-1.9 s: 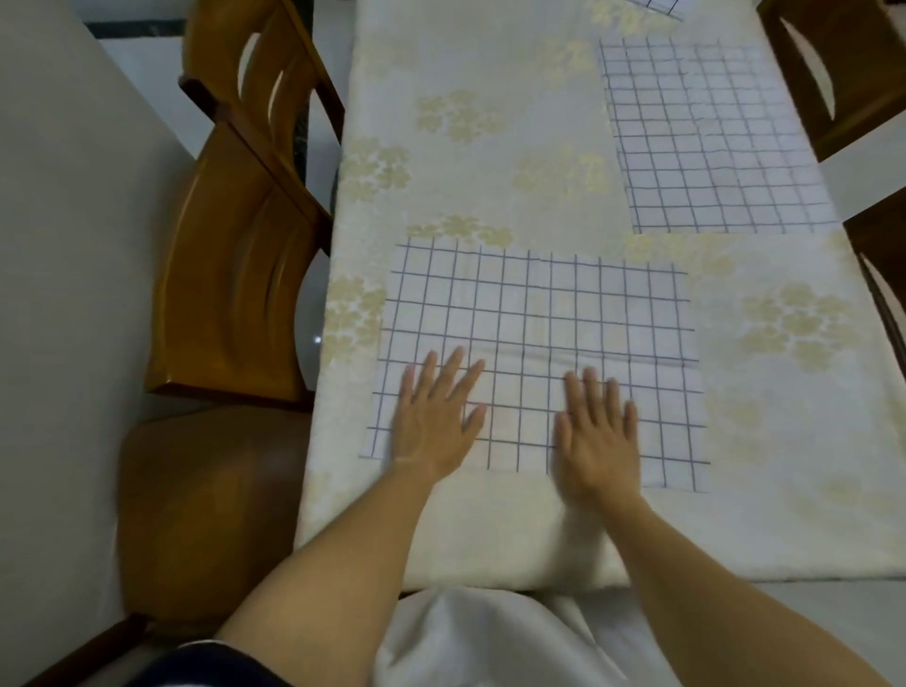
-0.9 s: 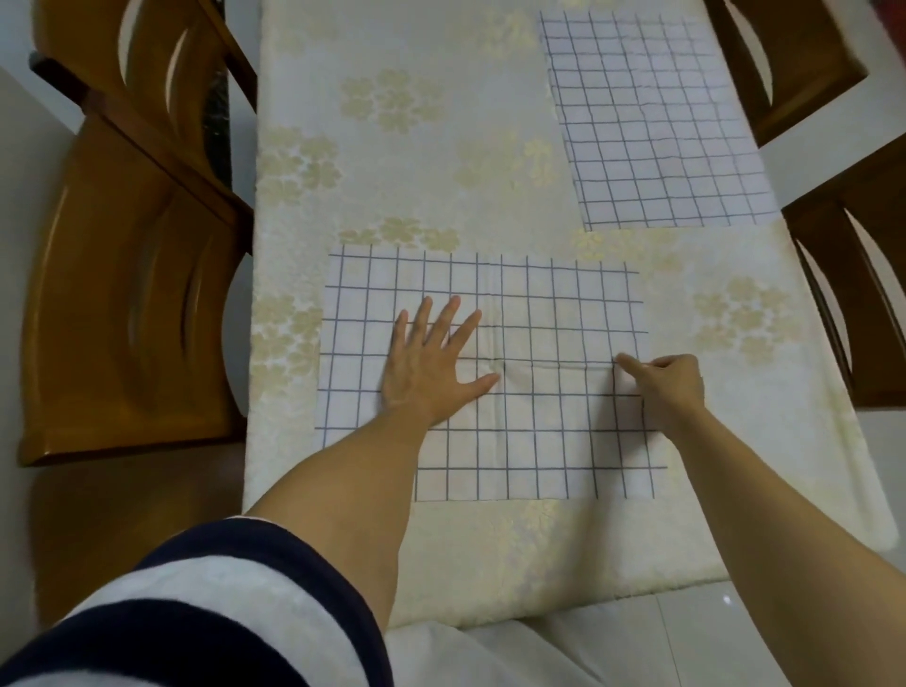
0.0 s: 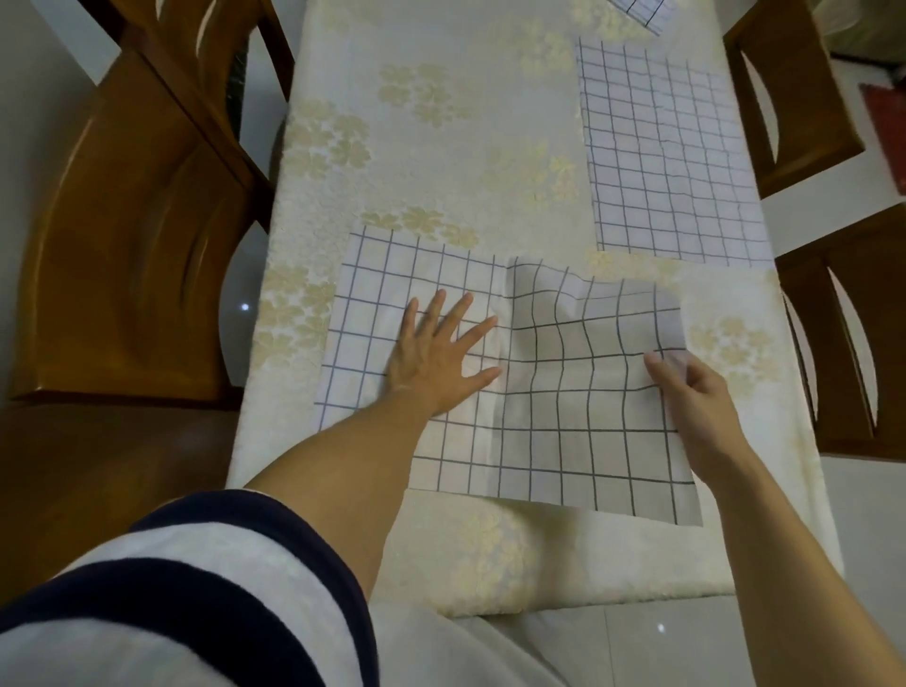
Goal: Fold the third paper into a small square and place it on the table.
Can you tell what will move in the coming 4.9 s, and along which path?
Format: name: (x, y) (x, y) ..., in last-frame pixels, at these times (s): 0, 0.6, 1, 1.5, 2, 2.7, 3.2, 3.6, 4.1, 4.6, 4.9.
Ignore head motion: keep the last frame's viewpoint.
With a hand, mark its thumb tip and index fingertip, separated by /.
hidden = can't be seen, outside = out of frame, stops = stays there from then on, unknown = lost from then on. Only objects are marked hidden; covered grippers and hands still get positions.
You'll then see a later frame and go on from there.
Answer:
white grid-patterned paper: (507, 375) (510, 364) (484, 377) (407, 375) (404, 363) (404, 358) stops
left hand: (499, 365)/(489, 309) (508, 349)/(498, 281) (477, 300)/(461, 258) (374, 335)/(371, 325) (340, 329)/(324, 295) (336, 352)/(319, 309) (334, 354)/(326, 311) (342, 367)/(337, 318) (490, 429)/(477, 363) (484, 412)/(493, 369) (486, 431)/(493, 368)
right hand: (650, 358)/(637, 354) (648, 356)/(656, 304) (569, 318)/(596, 256) (410, 323)/(441, 275) (413, 436)/(436, 356) (353, 376)/(378, 313) (393, 355)/(412, 304) (472, 388)/(479, 341) (491, 357)/(493, 316) (500, 300)/(508, 263) (508, 392)/(519, 385)

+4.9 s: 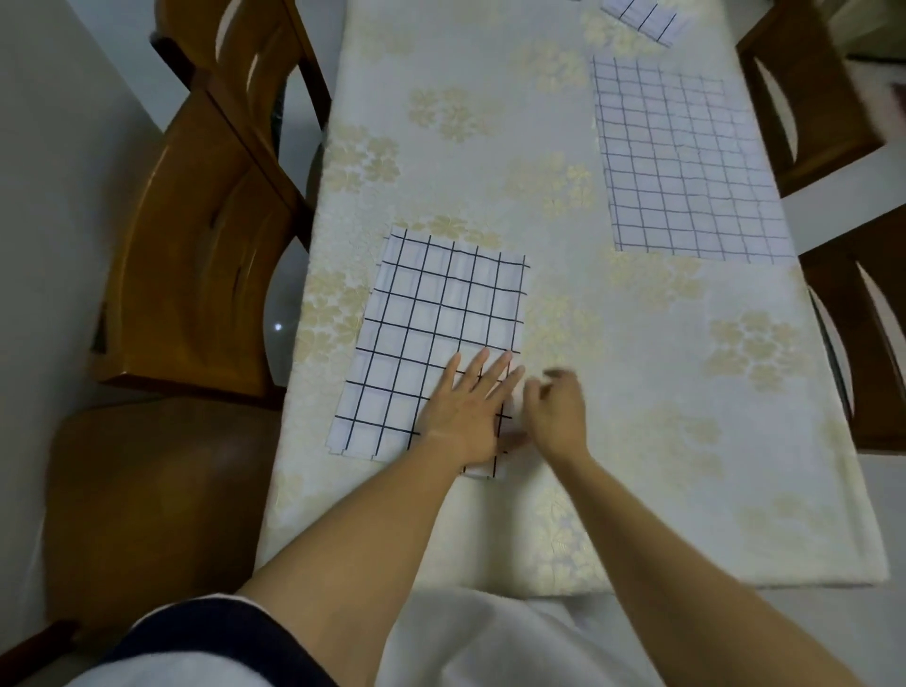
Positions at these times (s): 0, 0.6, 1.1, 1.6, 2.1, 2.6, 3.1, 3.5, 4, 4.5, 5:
white grid-patterned paper: (433, 347) (437, 349) (458, 406) (507, 405) (515, 390) (523, 392) (518, 391) (526, 388) (525, 390) (520, 386) (466, 385)
left hand: (511, 421)/(516, 361) (490, 377)/(523, 362) (512, 359)/(522, 359) (501, 333)/(487, 328) (491, 301)/(495, 271) (485, 332)/(476, 290) (525, 390)/(511, 334) (523, 384)/(515, 333) (511, 420)/(503, 319) (511, 377)/(500, 297) (441, 361)/(433, 370)
right hand: (531, 383)/(542, 378) (500, 422)/(527, 426) (529, 444)/(554, 449) (600, 349)/(604, 348) (561, 321)/(579, 289) (576, 352)/(605, 321) (602, 381)/(640, 390) (629, 381)/(637, 403) (635, 382)/(632, 402) (566, 361)/(566, 374) (490, 388)/(500, 357)

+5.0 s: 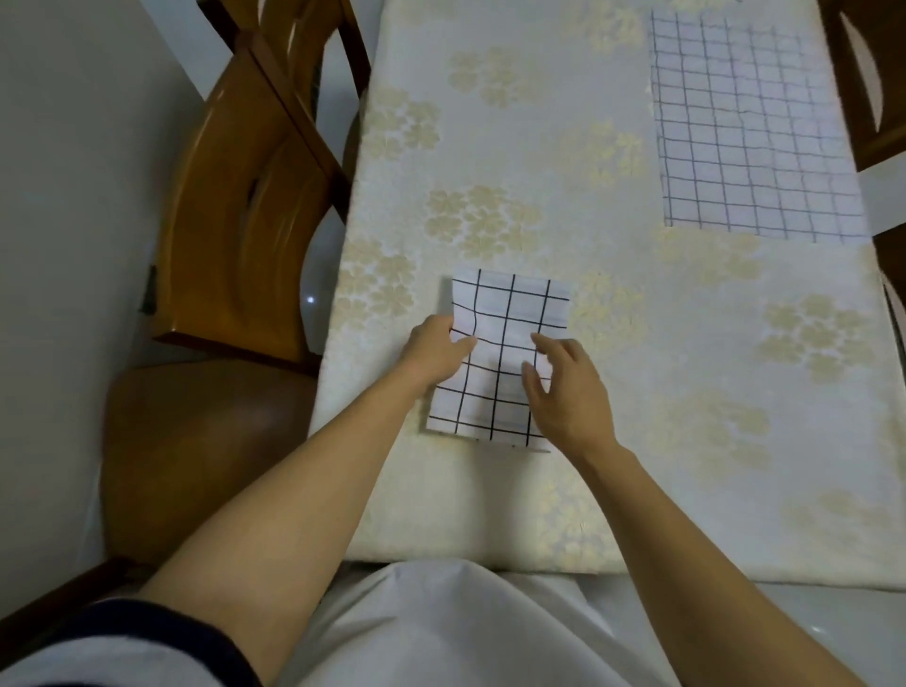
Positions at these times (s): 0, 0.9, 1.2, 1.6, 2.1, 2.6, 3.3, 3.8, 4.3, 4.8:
white grid-patterned paper: (500, 360) (499, 359) (498, 359) (496, 363) (496, 365) (500, 365) (515, 378) (556, 354) stops
left hand: (476, 333)/(467, 342) (527, 432)/(542, 338) (549, 424)/(558, 343) (551, 432)/(559, 345) (553, 444)/(560, 351) (549, 370)/(575, 321) (542, 306)/(536, 305) (488, 275)/(477, 243) (517, 328)/(506, 282) (558, 362)/(554, 304)
right hand: (526, 363)/(537, 332) (552, 333)/(568, 281) (560, 294)/(564, 292) (557, 300)/(561, 302) (555, 298)/(574, 289) (569, 379)/(578, 388) (593, 364)/(595, 375) (625, 294)/(643, 277) (595, 332)/(618, 300) (608, 343)/(649, 334)

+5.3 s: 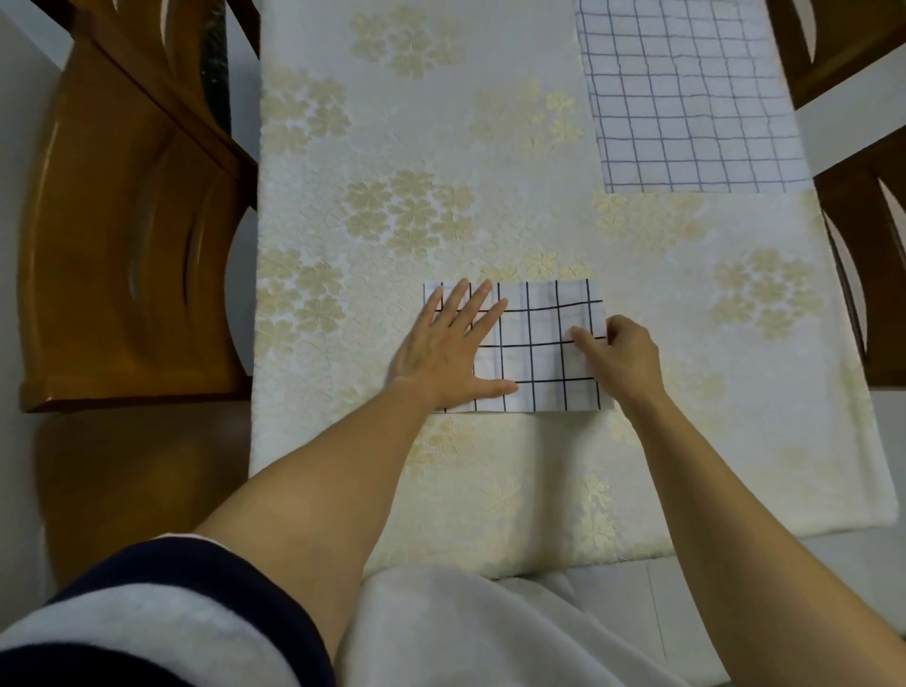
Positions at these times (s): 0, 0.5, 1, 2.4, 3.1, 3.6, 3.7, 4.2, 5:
white grid-patterned paper: (512, 347) (507, 347) (497, 349) (465, 347) (468, 344) (469, 345) (470, 345) (484, 367) (485, 358)
left hand: (516, 377)/(497, 292) (518, 395)/(495, 287) (501, 362)/(466, 269) (430, 283)/(427, 280) (485, 386)/(480, 287) (488, 397)/(474, 283) (489, 394)/(469, 284) (480, 319)/(468, 307) (427, 323)/(409, 328)
right hand: (574, 328)/(595, 350) (546, 326)/(543, 309) (533, 331)/(530, 322) (464, 367)/(498, 302) (480, 343)/(501, 289) (476, 367)/(527, 337) (476, 358)/(512, 360) (499, 358)/(505, 357) (518, 312)/(539, 294)

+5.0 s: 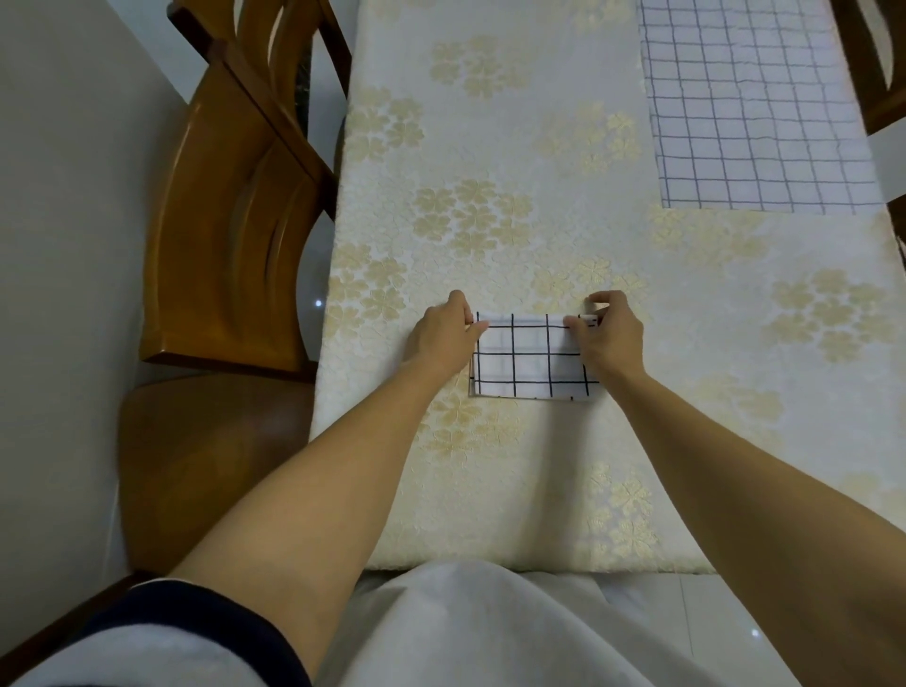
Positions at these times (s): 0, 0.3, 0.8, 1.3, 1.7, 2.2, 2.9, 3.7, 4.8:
white grid-patterned paper: (532, 357) (531, 357) (531, 354) (527, 356) (527, 354) (527, 354) (527, 354) (626, 389) outside
left hand: (481, 318)/(464, 322) (479, 316)/(466, 324) (500, 358)/(517, 323) (506, 352)/(501, 305) (502, 332)/(486, 285) (476, 338)/(479, 296) (480, 343)/(476, 299) (566, 325)/(563, 349) outside
right hand: (568, 315)/(590, 299) (568, 320)/(600, 300) (525, 350)/(531, 312) (528, 356)/(552, 310) (557, 332)/(577, 290) (574, 345)/(588, 306) (566, 350)/(587, 309) (714, 372)/(701, 396) outside

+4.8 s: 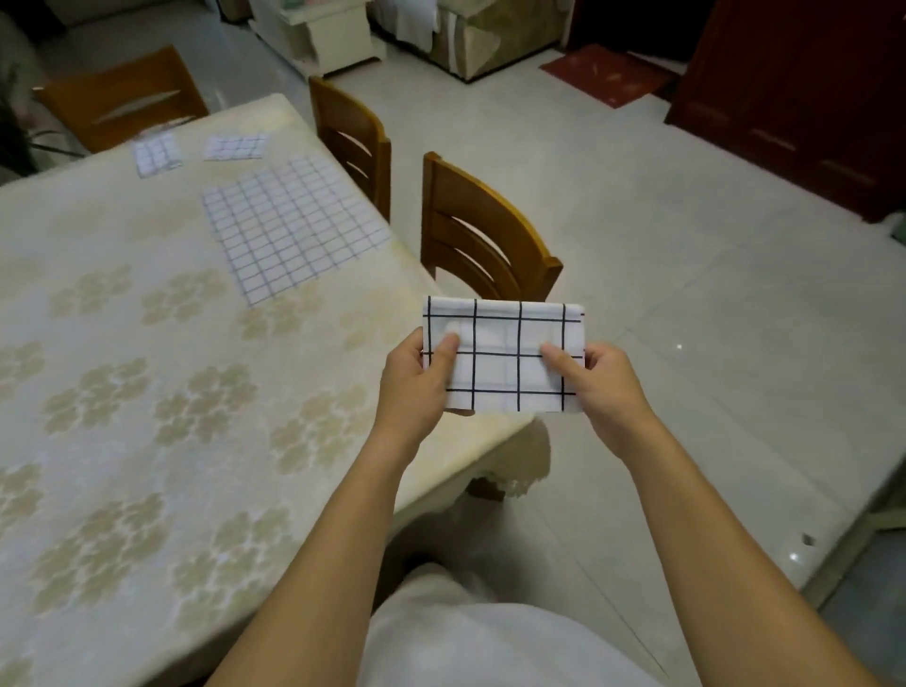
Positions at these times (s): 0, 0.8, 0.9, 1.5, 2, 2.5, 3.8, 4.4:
white grid-patterned paper: (503, 356) (654, 185) (660, 174) (708, 78) outside outside outside outside
left hand: (453, 332)/(458, 333) (623, 176)/(612, 210) (630, 165)/(625, 194) (675, 64)/(663, 103) outside/(639, 6) outside/(495, 21) outside outside
right hand: (544, 340)/(540, 345) (694, 174)/(691, 179) (693, 167)/(693, 166) (744, 60)/(734, 83) outside outside/(540, 1) outside outside

